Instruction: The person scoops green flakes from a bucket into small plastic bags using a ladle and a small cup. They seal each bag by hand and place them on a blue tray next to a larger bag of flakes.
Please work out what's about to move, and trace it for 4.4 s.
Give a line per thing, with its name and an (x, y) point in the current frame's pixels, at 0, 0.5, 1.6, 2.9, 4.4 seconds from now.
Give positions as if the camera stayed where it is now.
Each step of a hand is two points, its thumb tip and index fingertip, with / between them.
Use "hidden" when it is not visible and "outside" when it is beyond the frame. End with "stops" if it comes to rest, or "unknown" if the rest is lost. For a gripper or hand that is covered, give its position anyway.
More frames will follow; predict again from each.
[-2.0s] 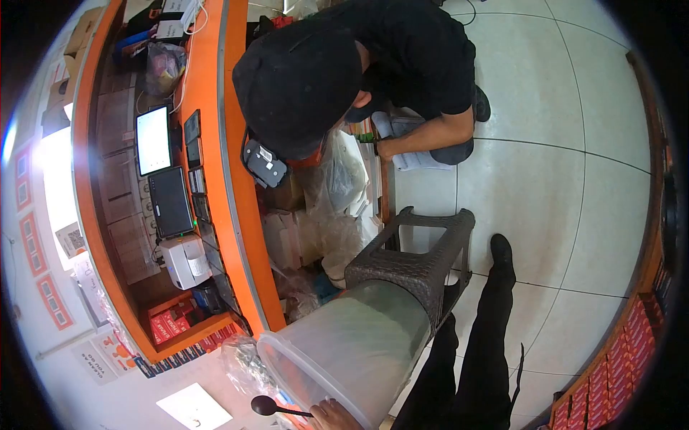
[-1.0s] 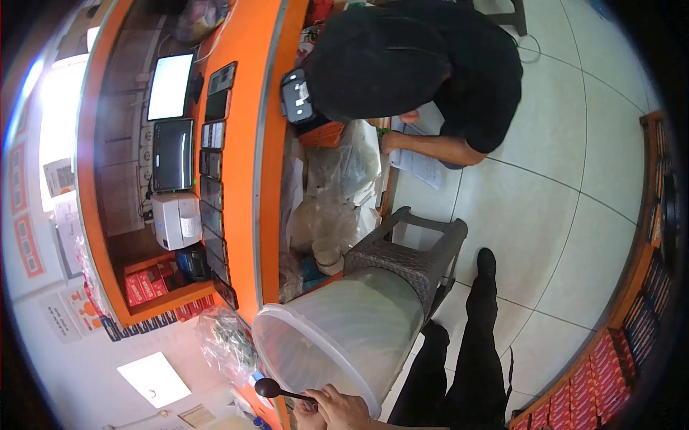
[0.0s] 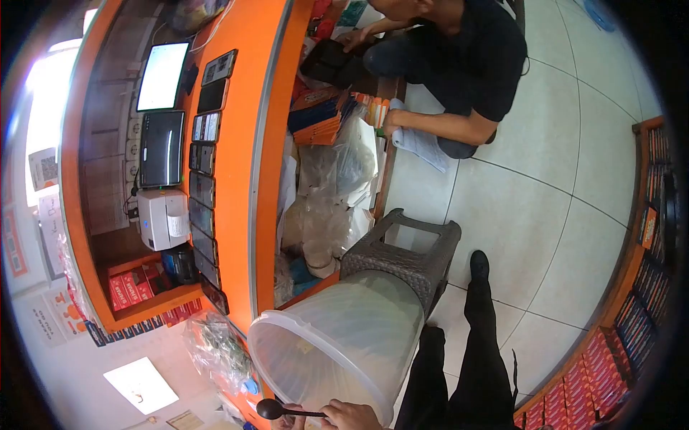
black ladle: (286, 412) (284, 392) (345, 235) outside outside
small clear zip bag: (301, 420) (310, 413) (325, 410) hidden outside
left hand: (296, 413)/(294, 410) (306, 404)/(301, 401) (330, 405)/(331, 405) (320, 423)/(319, 424) outside
right hand: (320, 420)/(323, 410) (307, 413)/(304, 401) (376, 277)/(367, 269) (320, 424)/(322, 417) outside

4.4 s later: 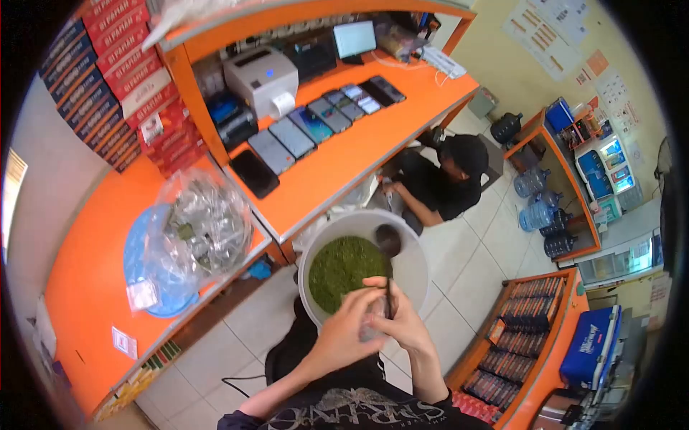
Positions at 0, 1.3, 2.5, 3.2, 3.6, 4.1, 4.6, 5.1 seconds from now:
black ladle: (389, 261) (402, 288) (398, 282) (182, 292) (339, 235) (385, 289) (372, 303) (389, 313)
small clear zip bag: (372, 319) (366, 292) (324, 317) hidden hidden hidden hidden hidden
small clear zip bag: hidden hidden hidden (182, 329) (280, 296) (313, 313) (345, 300) (346, 310)
left hand: (372, 331)/(366, 282) (373, 302)/(372, 275) (304, 305)/(306, 311) (152, 317)/(161, 302) (270, 284)/(262, 270) (316, 310)/(316, 301) (339, 321)/(336, 313) (352, 330)/(352, 327)
right hand: (375, 310)/(378, 276) (441, 304)/(429, 294) (344, 301)/(345, 302) (192, 306)/(189, 277) (319, 276)/(317, 281) (327, 326)/(333, 313) (345, 324)/(347, 323) (359, 332)/(361, 328)

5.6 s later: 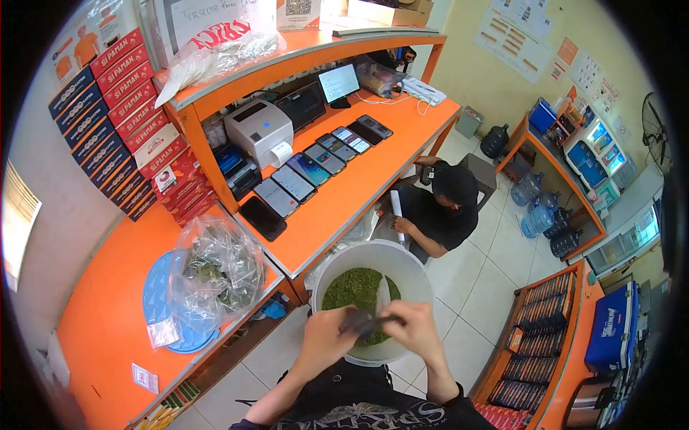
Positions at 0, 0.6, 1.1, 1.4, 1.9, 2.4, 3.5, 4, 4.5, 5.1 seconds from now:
black ladle: (370, 321) (360, 321) (382, 340) (394, 335) (367, 342) (338, 336) (358, 349) (347, 344) (419, 313) (419, 262)
small clear zip bag: (382, 298) (359, 295) (374, 302) (371, 304) (375, 301) (368, 308) (378, 301) (380, 302) (375, 311) (381, 326)
left hand: (366, 322)/(360, 324) (370, 326)/(367, 318) (380, 334)/(377, 329) (382, 333)/(373, 335) (374, 321)/(368, 320) (366, 327)/(361, 327) (380, 327)/(369, 330) (375, 336)/(372, 329) (373, 339)/(362, 338) (366, 321)/(363, 293)
right hand: (378, 323)/(386, 320) (378, 325)/(377, 317) (381, 329)/(387, 326) (384, 323)/(389, 322) (374, 327)/(383, 324) (370, 332)/(374, 322) (377, 338)/(382, 328) (381, 337)/(385, 331) (383, 323)/(389, 320) (391, 326)/(388, 298)

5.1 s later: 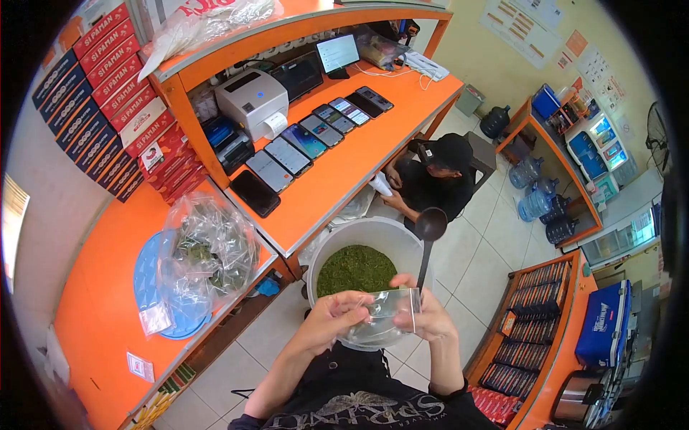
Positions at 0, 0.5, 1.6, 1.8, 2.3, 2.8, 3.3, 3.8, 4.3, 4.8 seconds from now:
black ladle: (426, 248) (377, 280) (407, 286) (402, 291) (415, 276) (306, 262) (201, 307) (323, 282) (359, 269) (371, 304)
small clear zip bag: (383, 316) (288, 308) (376, 292) (370, 289) (384, 303) (290, 312) hidden hidden hidden hidden
small clear zip bag: hidden hidden hidden hidden hidden hidden (215, 320) (328, 320) (334, 290) (333, 285)
left hand: (367, 311)/(364, 280) (314, 321)/(290, 277) (384, 300)/(381, 267) (385, 299)/(378, 261) (404, 318)/(382, 275) (280, 310)/(279, 311) (198, 316)/(189, 295) (322, 312)/(317, 301) (334, 313)/(333, 308) (358, 324)/(349, 328)
right hand: (394, 317)/(392, 286) (391, 295)/(386, 287) (447, 302)/(436, 291) (439, 317)/(430, 302) (384, 310)/(395, 296) (301, 313)/(303, 311) (215, 308)/(212, 294) (338, 308)/(337, 300) (341, 320)/(343, 317) (371, 305)/(381, 295)

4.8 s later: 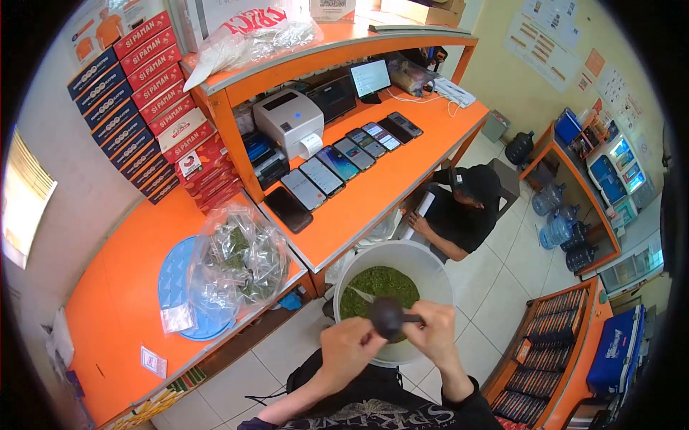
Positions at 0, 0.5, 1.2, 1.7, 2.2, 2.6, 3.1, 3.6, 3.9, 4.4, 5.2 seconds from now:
black ladle: (397, 317) (431, 256) (394, 332) (429, 325) (422, 309) (443, 304) (435, 281) (254, 241) (217, 307) (188, 335) (334, 362)
small clear zip bag: (364, 298) (394, 321) (311, 321) (347, 314) (393, 309) (399, 303) (370, 326) (249, 293) hidden hidden hidden
stack of red-striped zip bags: (177, 317) (177, 317) (177, 317) (177, 317) (177, 317) (177, 317) (177, 317) (177, 317) (177, 317) (225, 333) (318, 319)
left hand: (384, 335)/(375, 338) (385, 325)/(377, 287) (287, 306)/(311, 293) (359, 319)/(343, 288) (403, 315)/(401, 285) (411, 314)/(402, 280) (359, 310)/(360, 307) (229, 333)/(222, 324) (186, 327)/(175, 326) (204, 340)/(199, 336) (286, 310)/(293, 296)
right hand: (398, 318)/(407, 309) (402, 325)/(401, 286) (402, 326)/(402, 326) (462, 319)/(449, 316) (458, 331)/(445, 316) (420, 339)/(428, 326) (383, 309)/(383, 303) (241, 271)/(245, 274) (241, 323)/(231, 276) (207, 333)/(199, 323) (350, 347)/(340, 334)

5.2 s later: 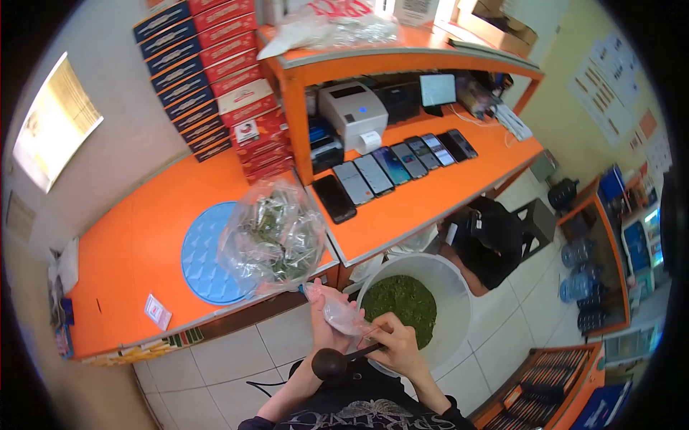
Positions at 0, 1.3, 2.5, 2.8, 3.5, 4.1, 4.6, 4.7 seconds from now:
black ladle: (348, 358) (466, 311) (468, 304) (454, 298) (441, 305) (390, 274) (402, 274) (430, 285)
stack of red-striped zip bags: (339, 312) (362, 306) (414, 311) (391, 291) (376, 313) (339, 302) (352, 302) (373, 280)
smaller bunch of zip bags: hidden hidden hidden hidden hidden (273, 304) (200, 264) (197, 267)
left hand: (315, 296)/(323, 284) (416, 300)/(409, 302) (173, 286)/(172, 281) (285, 301)/(261, 279) (366, 314)/(366, 305) (271, 301)/(278, 294) (210, 264)/(186, 259) (261, 285)/(233, 265)
right hand: (367, 347)/(363, 332) (464, 326)/(457, 322) (435, 315)/(427, 310) (402, 303)/(401, 300) (390, 315)/(389, 311) (350, 296)/(348, 292) (361, 293)/(359, 289) (374, 288)/(374, 283)

